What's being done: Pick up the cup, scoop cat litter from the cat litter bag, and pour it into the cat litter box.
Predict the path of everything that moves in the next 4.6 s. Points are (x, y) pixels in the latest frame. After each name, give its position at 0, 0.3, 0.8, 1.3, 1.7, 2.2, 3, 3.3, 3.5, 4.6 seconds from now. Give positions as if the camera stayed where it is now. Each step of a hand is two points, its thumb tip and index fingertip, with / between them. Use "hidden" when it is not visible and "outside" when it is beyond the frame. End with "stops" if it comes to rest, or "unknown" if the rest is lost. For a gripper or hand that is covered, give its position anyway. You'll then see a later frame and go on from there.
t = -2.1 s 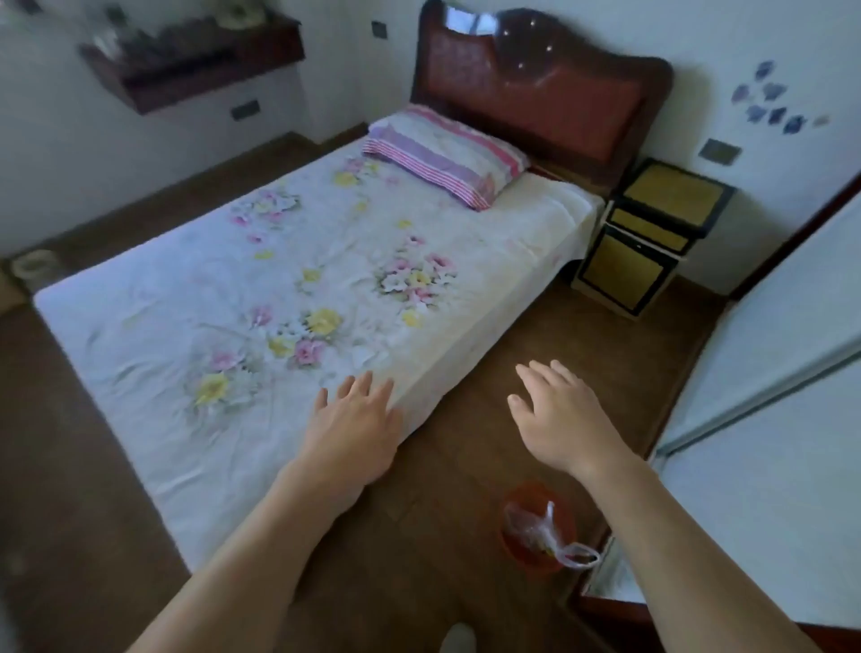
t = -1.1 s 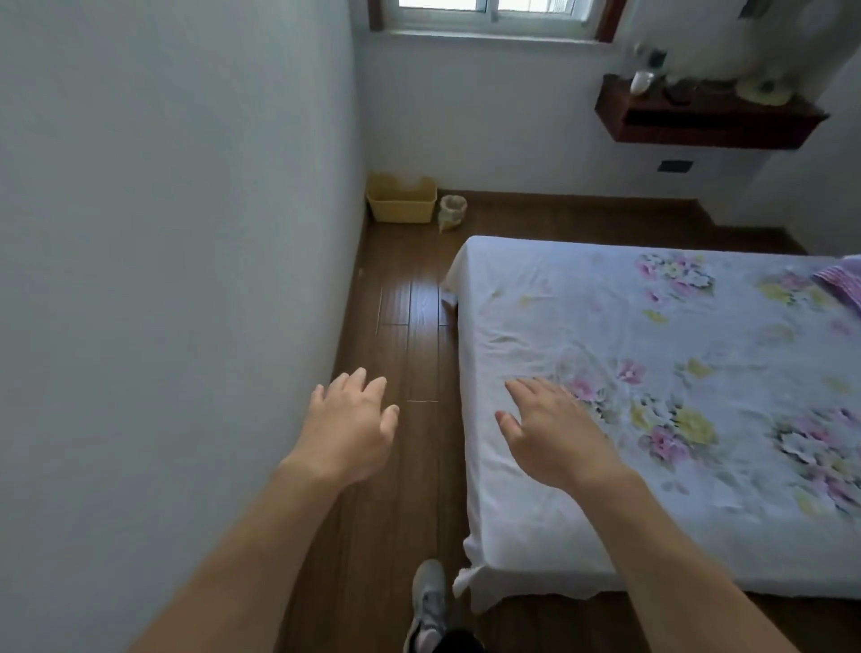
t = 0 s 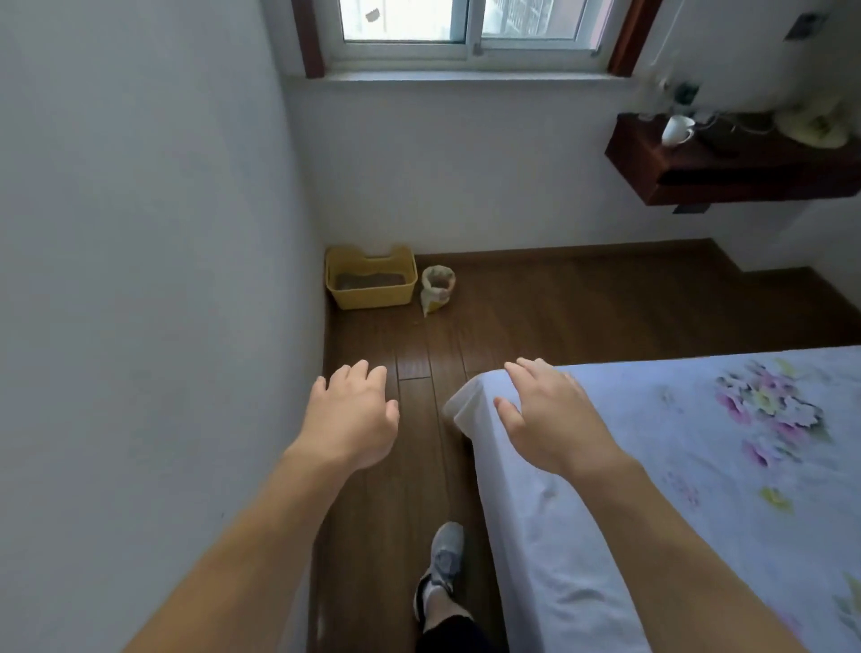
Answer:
white ceramic cup: (677, 131) (677, 131) (677, 131) (677, 131) (677, 131) (677, 131) (683, 123) (690, 94) (684, 78) (492, 91)
left hand: (394, 394)/(384, 366) (414, 246)/(403, 225) (448, 141)/(445, 140) (558, 104)/(555, 108) (624, 84)/(627, 83) (671, 96)/(677, 90) (671, 132)/(686, 117) (679, 104)/(690, 90) (675, 89)/(684, 72) (500, 103)/(487, 81)
right hand: (501, 392)/(506, 365) (496, 242)/(500, 228) (508, 145)/(517, 145) (606, 113)/(617, 116) (664, 100)/(673, 105) (699, 99)/(706, 106) (696, 126)/(690, 128) (705, 99)/(699, 100) (701, 82)/(695, 84) (507, 87)/(507, 93)

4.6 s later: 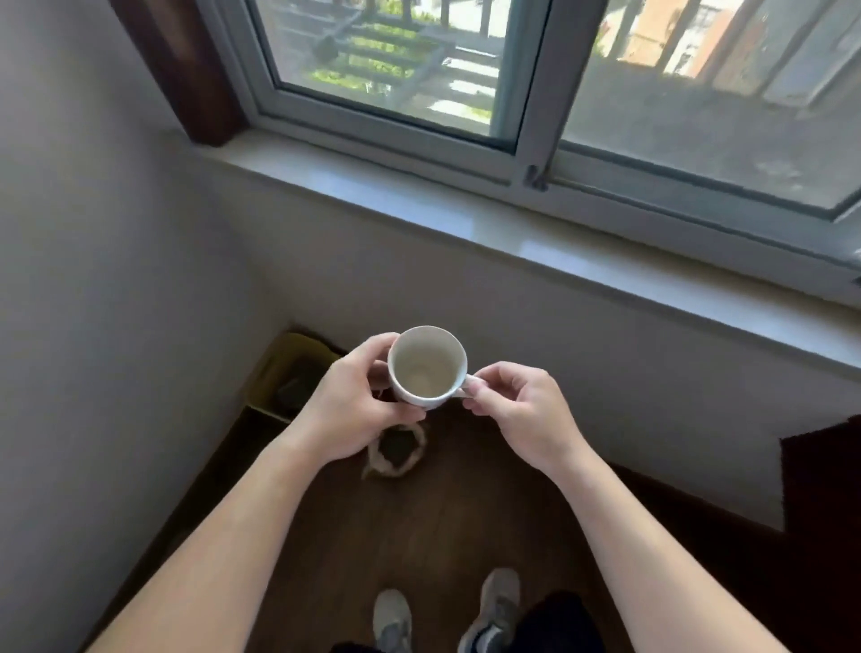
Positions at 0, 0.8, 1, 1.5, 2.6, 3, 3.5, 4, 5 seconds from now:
white ceramic cup: (428, 366) (380, 410) (385, 430) (393, 434) (394, 447) (397, 438) (393, 438) (392, 442) (389, 454)
left hand: (422, 418)/(419, 342) (387, 428)/(370, 398) (389, 445)/(376, 420) (387, 456)/(374, 435) (379, 455)/(373, 436) (378, 456)/(372, 437) (378, 454)/(375, 447) (379, 456)/(377, 446) (377, 461)/(376, 452)
right hand: (467, 381)/(463, 391) (399, 410)/(395, 414) (401, 430)/(399, 434) (410, 436)/(409, 440) (400, 448)/(397, 448) (397, 454)/(399, 451) (393, 449)/(398, 447) (395, 448)/(395, 447) (399, 445)/(398, 451)

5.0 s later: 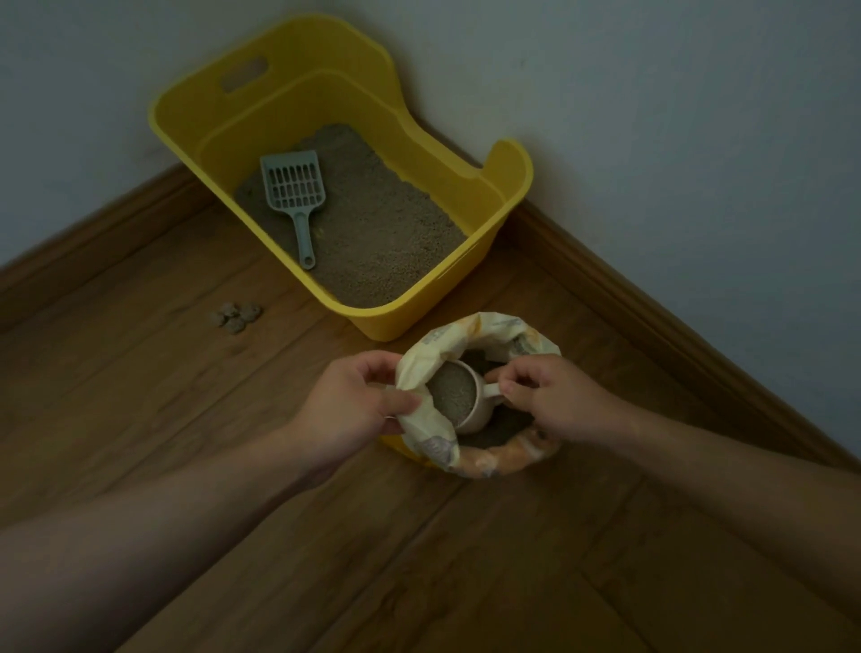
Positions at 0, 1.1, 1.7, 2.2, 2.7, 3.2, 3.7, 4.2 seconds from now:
white ceramic cup: (459, 396) (494, 383) (506, 381) (486, 341) (394, 184) (358, 152) (362, 196) (371, 194)
left hand: (420, 400)/(425, 373) (464, 442)/(456, 338) (484, 440)/(482, 333) (460, 411)/(459, 290) (374, 233)/(359, 112) (341, 160)/(321, 102) (340, 196)/(321, 172) (344, 175)/(338, 164)
right hand: (497, 383)/(490, 397) (560, 380)/(554, 392) (589, 389)/(574, 397) (579, 364)/(561, 341) (497, 215)/(480, 186) (419, 178)/(418, 118) (417, 208)/(410, 154) (432, 201)/(427, 166)

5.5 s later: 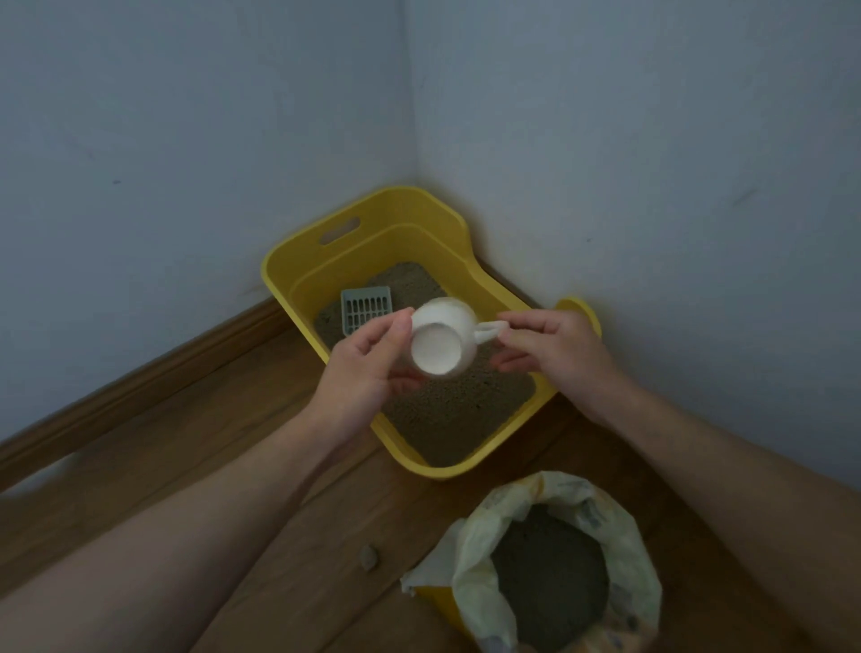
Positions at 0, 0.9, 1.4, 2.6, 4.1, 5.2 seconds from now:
white ceramic cup: (443, 338) (442, 350) (448, 206) hidden hidden hidden
left hand: (411, 321)/(422, 314) (442, 418)/(410, 325) (432, 326)/(375, 101) unknown
right hand: (500, 334)/(492, 316) (517, 354)/(505, 335) (599, 238)/(588, 177) unknown

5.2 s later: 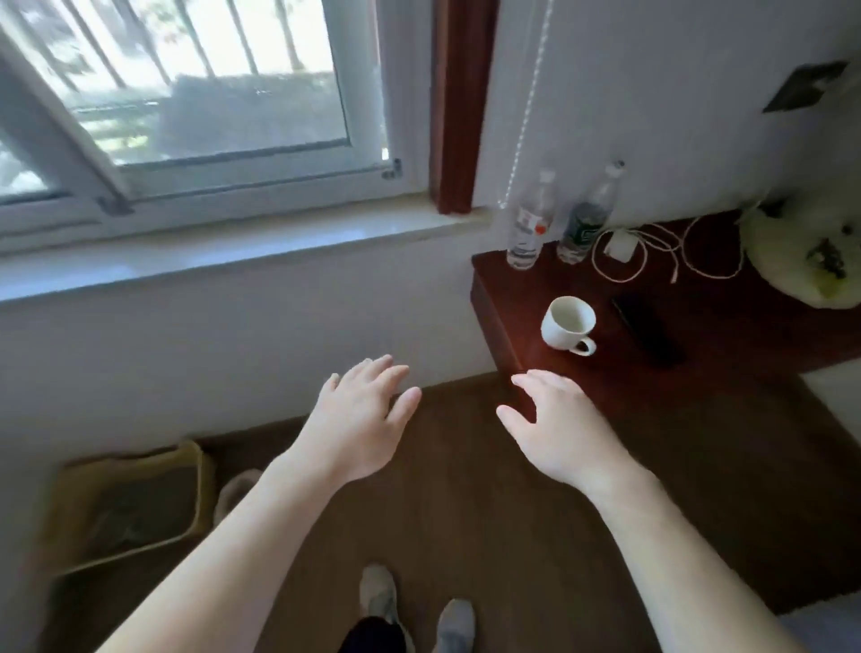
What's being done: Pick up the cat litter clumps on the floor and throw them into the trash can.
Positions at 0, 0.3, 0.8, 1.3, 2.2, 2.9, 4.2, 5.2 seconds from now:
gray cat litter clumps: hidden hidden hidden hidden hidden (124, 606) hidden (142, 595)
gray cat litter clumps: hidden hidden hidden hidden hidden hidden (187, 581) (160, 592)
left hand: (414, 383)/(408, 359) (143, 503)/(147, 459) outside outside outside (125, 609)/(130, 583) (155, 596)/(152, 571) (145, 598)/(140, 592)
right hand: (502, 397)/(512, 367) (270, 478)/(291, 419) outside outside outside (146, 611)/(158, 580) (176, 589)/(181, 585) (143, 601)/(145, 589)

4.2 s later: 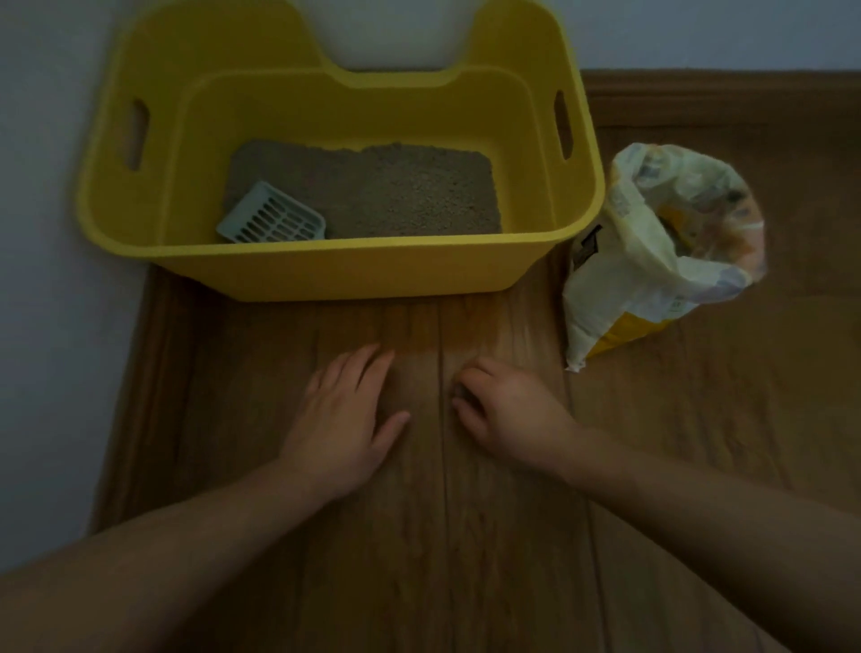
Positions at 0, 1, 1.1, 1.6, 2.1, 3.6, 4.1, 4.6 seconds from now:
gray cat litter clumps: hidden (358, 396) (355, 395) (371, 383) (382, 375) hidden hidden hidden
gray cat litter clumps: (460, 392) (385, 401) (382, 400) (407, 400) (433, 386) hidden hidden hidden
left hand: (413, 405)/(395, 342) (366, 406)/(355, 389) (364, 404)/(357, 382) (370, 399)/(368, 376) (384, 389)/(395, 352) unknown
right hand: (459, 401)/(462, 395) (371, 411)/(367, 384) (370, 415)/(370, 386) (397, 407)/(393, 383) (413, 393)/(412, 369) unknown

